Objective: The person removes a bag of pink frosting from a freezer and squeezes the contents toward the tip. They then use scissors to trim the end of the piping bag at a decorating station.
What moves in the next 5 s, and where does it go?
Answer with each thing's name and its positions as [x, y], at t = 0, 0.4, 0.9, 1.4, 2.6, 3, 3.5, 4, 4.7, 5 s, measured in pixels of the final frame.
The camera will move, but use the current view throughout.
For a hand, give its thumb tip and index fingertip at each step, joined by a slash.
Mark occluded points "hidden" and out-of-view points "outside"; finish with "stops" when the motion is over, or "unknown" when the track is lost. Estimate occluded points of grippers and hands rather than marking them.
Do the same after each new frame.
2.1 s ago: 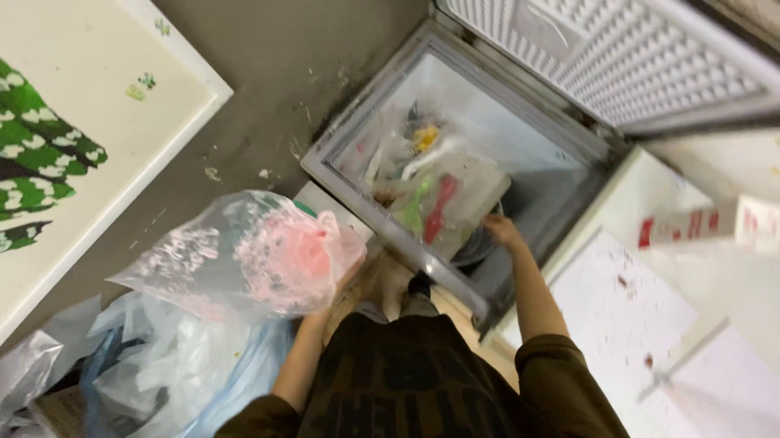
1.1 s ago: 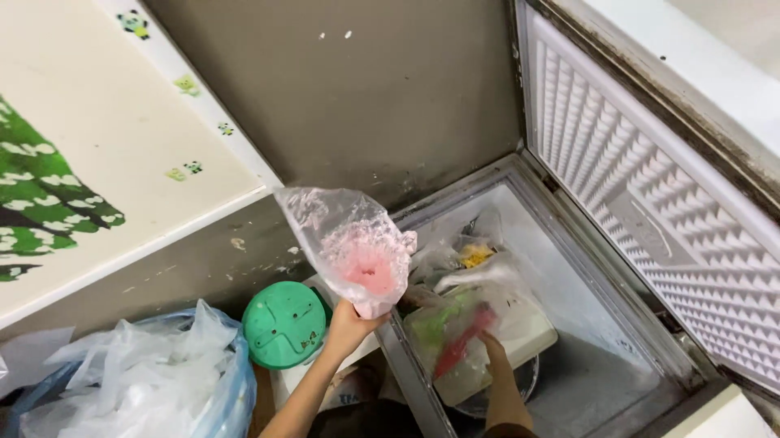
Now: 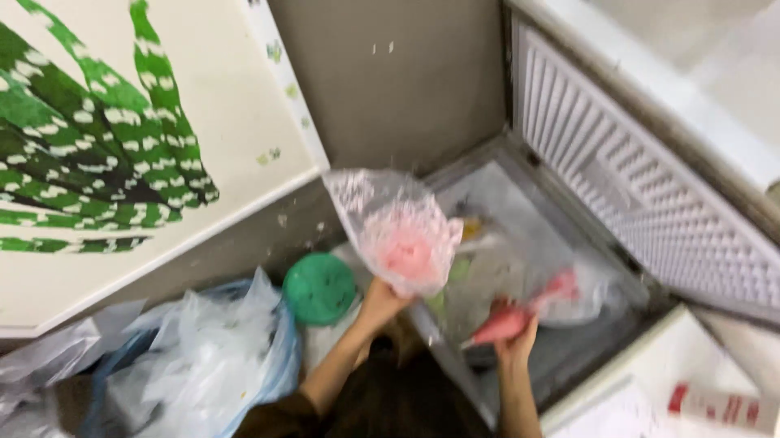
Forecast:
pink frosting piping bag: [405, 246] [392, 252] [421, 305] [434, 337] [380, 228] [424, 277] [436, 300] [481, 320] [516, 341] [564, 355]
red frosting piping bag: [518, 316] [524, 426] outside outside [510, 320] [485, 350] outside stops
left hand: [419, 295]/[411, 265] [403, 285]/[403, 249] [424, 304]/[430, 267] [430, 304]/[433, 268] [404, 290]/[397, 244] [421, 305]/[415, 252] [444, 298]/[444, 270] [440, 313]/[449, 262] [442, 344]/[454, 280] [432, 321]/[436, 296]
right hand: [538, 311]/[516, 298] [573, 421]/[549, 409] outside/[524, 425] outside/[526, 402] [504, 294]/[514, 291] [441, 292]/[470, 263] [463, 307]/[461, 289] [561, 312]/[534, 331] [671, 381]/[599, 394] [742, 437]/[655, 431]

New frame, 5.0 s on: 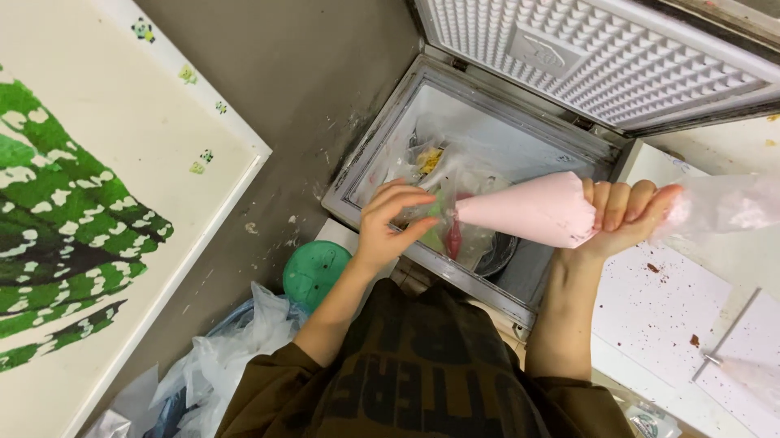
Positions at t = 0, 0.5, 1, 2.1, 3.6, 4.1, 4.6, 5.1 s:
pink frosting piping bag: [546, 211] [544, 217] [506, 232] [476, 234] outside outside outside outside
left hand: [434, 222]/[428, 198] [459, 230]/[454, 214] [477, 296]/[487, 252] [477, 286]/[478, 211] [733, 375]/[717, 394] outside outside outside
right hand: [686, 195]/[631, 226] [669, 200]/[624, 228] [580, 213]/[538, 215] [504, 222]/[499, 186] outside outside outside outside

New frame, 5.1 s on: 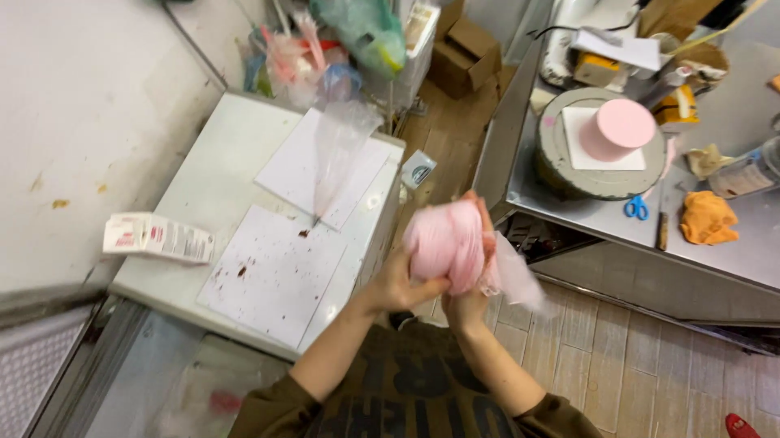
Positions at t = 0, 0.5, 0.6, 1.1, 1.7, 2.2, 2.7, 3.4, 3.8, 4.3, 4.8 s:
pink frosting piping bag: [448, 245] [453, 247] [450, 245] [419, 245] [417, 250] [405, 254] [392, 259] [428, 268] [401, 289] [422, 294] [412, 274]
left hand: [447, 289]/[441, 225] [453, 317]/[450, 227] [462, 319]/[449, 223] [432, 298]/[425, 229] [436, 296]/[412, 223] [421, 285]/[408, 236] [399, 272]/[398, 252] [420, 334]/[420, 303] [387, 289]/[393, 260] [434, 336]/[418, 275] [426, 315]/[404, 254]
right hand: [482, 242]/[462, 212] [482, 236]/[459, 201] [477, 237]/[458, 204] [451, 235]/[433, 205] [454, 227]/[426, 200] [441, 236]/[412, 215] [416, 243]/[393, 230] [460, 215]/[425, 210] [430, 240]/[401, 236] [466, 274]/[414, 257] [451, 253]/[421, 216]

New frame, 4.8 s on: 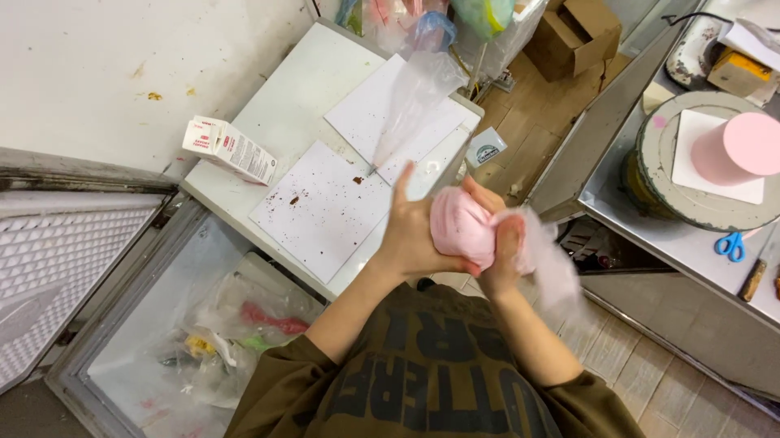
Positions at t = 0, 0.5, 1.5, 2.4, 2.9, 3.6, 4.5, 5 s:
pink frosting piping bag: [466, 227] [466, 210] [474, 203] [506, 218] [498, 212] [516, 243] [491, 223] [495, 201]
left hand: [474, 271]/[461, 206] [479, 264]/[468, 182] [481, 264]/[485, 190] [519, 267]/[515, 215] [515, 258]/[496, 184] [458, 307]/[458, 272] [488, 265]/[478, 197] [488, 240]/[478, 165]
right hand: [515, 212]/[487, 168] [516, 204]/[494, 162] [520, 211]/[501, 172] [547, 189]/[516, 152] [557, 191]/[530, 146] [605, 184]/[564, 207] [554, 157]/[547, 214] [548, 155]/[524, 196]

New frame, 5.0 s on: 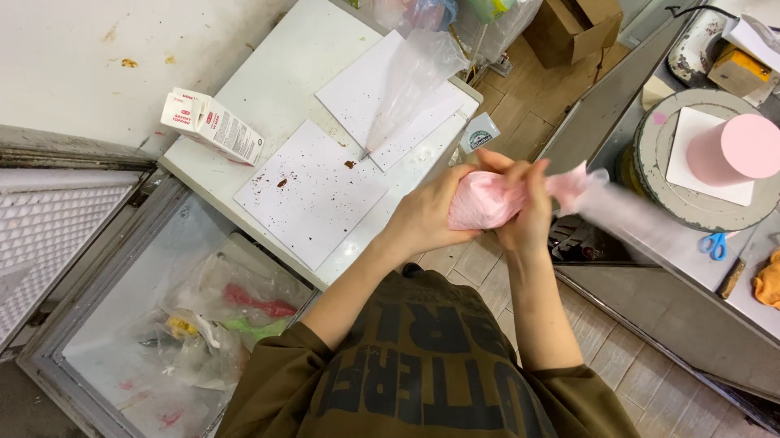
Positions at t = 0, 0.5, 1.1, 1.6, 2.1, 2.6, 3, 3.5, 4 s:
pink frosting piping bag: [487, 200] [535, 198] [528, 202] [486, 195] [461, 195] [475, 218] [487, 210] [461, 233] [473, 233]
left hand: [478, 238]/[471, 162] [423, 224]/[418, 194] [423, 205]/[424, 198] [459, 250]/[463, 207] [471, 247]/[467, 203] [481, 257]/[479, 218] [474, 258]/[479, 219] [450, 270]/[451, 224] [441, 289]/[439, 268]
right hand: [542, 155]/[516, 195] [668, 171]/[619, 200] [679, 198]/[617, 213] [566, 180]/[512, 152] [493, 166]/[457, 136] [514, 200]/[486, 153] [536, 222]/[521, 166] [498, 248]/[467, 200] [509, 204]/[506, 158]

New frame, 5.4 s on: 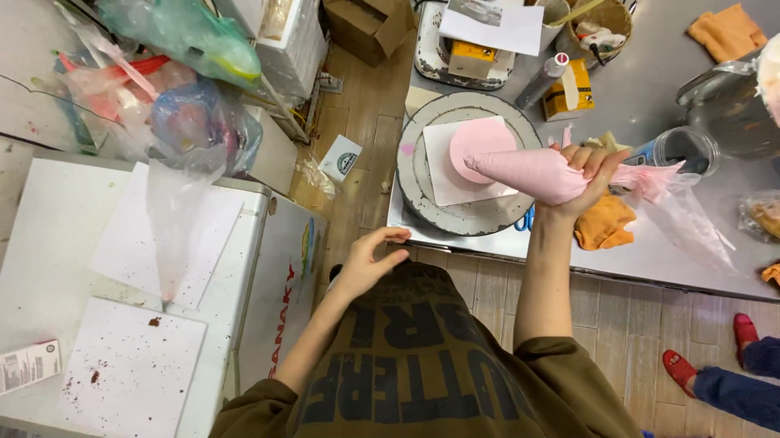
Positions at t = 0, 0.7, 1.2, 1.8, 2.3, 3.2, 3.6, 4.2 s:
pink frosting piping bag: [539, 174] [514, 170] [486, 178] [467, 192] [460, 193] [468, 187] [493, 201] [533, 198]
left hand: [407, 254]/[408, 232] [415, 186]/[415, 164] [406, 185]/[395, 186] [436, 205]/[447, 197] [449, 214]/[457, 181] [460, 235]/[444, 202] [461, 263]/[461, 238] [394, 190]/[395, 165]
right hand: [630, 157]/[591, 171] [609, 138]/[570, 163] [599, 147]/[549, 174] [526, 182]/[489, 168] [518, 190]/[485, 166] [525, 173]/[487, 150] [577, 162]/[535, 165] [623, 167]/[588, 190]

